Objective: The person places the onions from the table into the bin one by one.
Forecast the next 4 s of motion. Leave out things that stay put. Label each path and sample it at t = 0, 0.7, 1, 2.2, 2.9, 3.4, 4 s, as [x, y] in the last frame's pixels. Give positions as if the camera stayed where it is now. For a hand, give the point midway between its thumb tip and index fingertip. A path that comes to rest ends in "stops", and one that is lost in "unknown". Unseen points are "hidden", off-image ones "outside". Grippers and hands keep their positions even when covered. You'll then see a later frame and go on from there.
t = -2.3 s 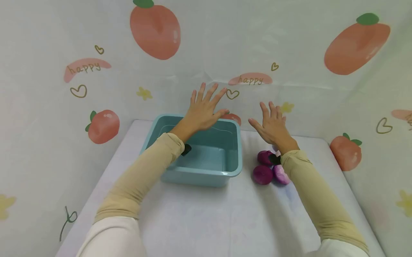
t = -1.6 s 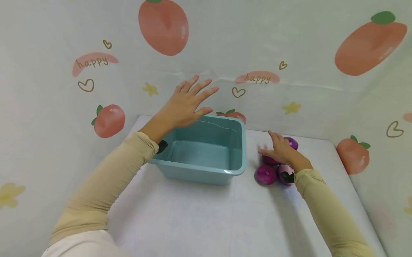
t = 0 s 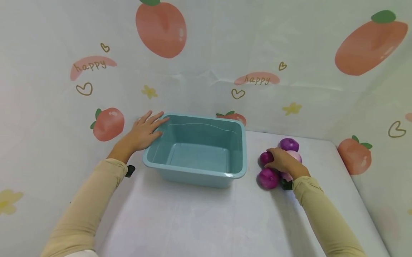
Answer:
dark purple onion: [267, 159] [267, 146] [262, 130] [194, 122] [173, 141] [177, 147] [174, 159]
right hand: [265, 159] [264, 147] [259, 132] [189, 122] [169, 141] [172, 147] [170, 161]

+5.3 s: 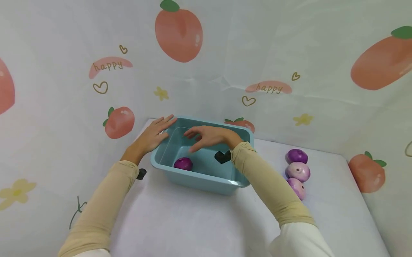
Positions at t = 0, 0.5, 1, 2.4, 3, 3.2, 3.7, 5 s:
dark purple onion: [277, 188] [277, 188] [277, 188] [268, 192] [268, 189] [271, 184] [278, 167] [226, 127]
right hand: [185, 143] [221, 134] [269, 145] [260, 187] [260, 184] [262, 177] [268, 167] [216, 127]

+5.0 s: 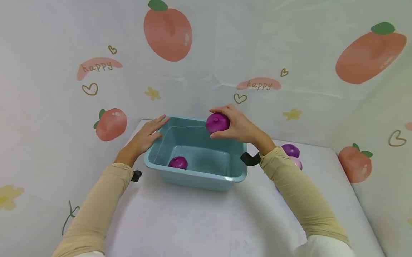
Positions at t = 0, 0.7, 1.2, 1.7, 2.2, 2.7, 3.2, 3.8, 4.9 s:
dark purple onion: [218, 124] [186, 132] [174, 135] [178, 142] [178, 143] [181, 149] stops
right hand: [209, 124] [180, 132] [169, 135] [174, 141] [174, 142] [176, 145] [176, 134] [202, 123] [284, 147]

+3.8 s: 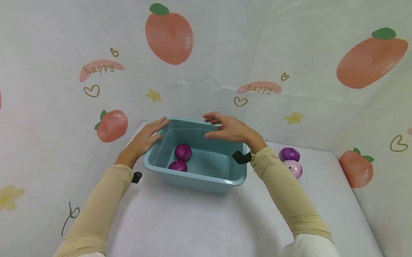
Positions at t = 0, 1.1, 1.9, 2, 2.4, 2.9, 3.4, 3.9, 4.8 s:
pale pink-purple onion: [288, 186] [288, 186] [286, 186] [284, 186] [280, 187] [278, 185] [279, 161] [269, 136] [207, 132]
right hand: [203, 126] [284, 151] [282, 181] [281, 182] [277, 183] [275, 180] [276, 158] [267, 134] [200, 130]

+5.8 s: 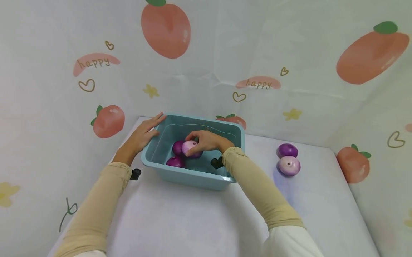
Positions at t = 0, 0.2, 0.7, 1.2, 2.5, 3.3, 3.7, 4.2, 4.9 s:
pale pink-purple onion: [191, 148] [194, 157] [195, 161] [195, 168] stops
right hand: [183, 149] [185, 157] [186, 161] [187, 161] [240, 128] [285, 147] [288, 157] [279, 166] [280, 158]

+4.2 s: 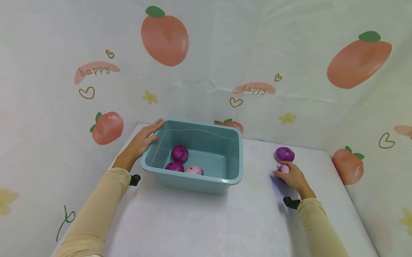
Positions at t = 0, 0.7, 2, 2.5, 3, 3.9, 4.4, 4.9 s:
pale pink-purple onion: [284, 171] [284, 165] [248, 123] [214, 121] [187, 135] [194, 149] [197, 158] [197, 158]
right hand: [277, 168] [277, 160] [239, 118] [205, 122] [179, 137] [186, 150] [185, 150] [182, 139]

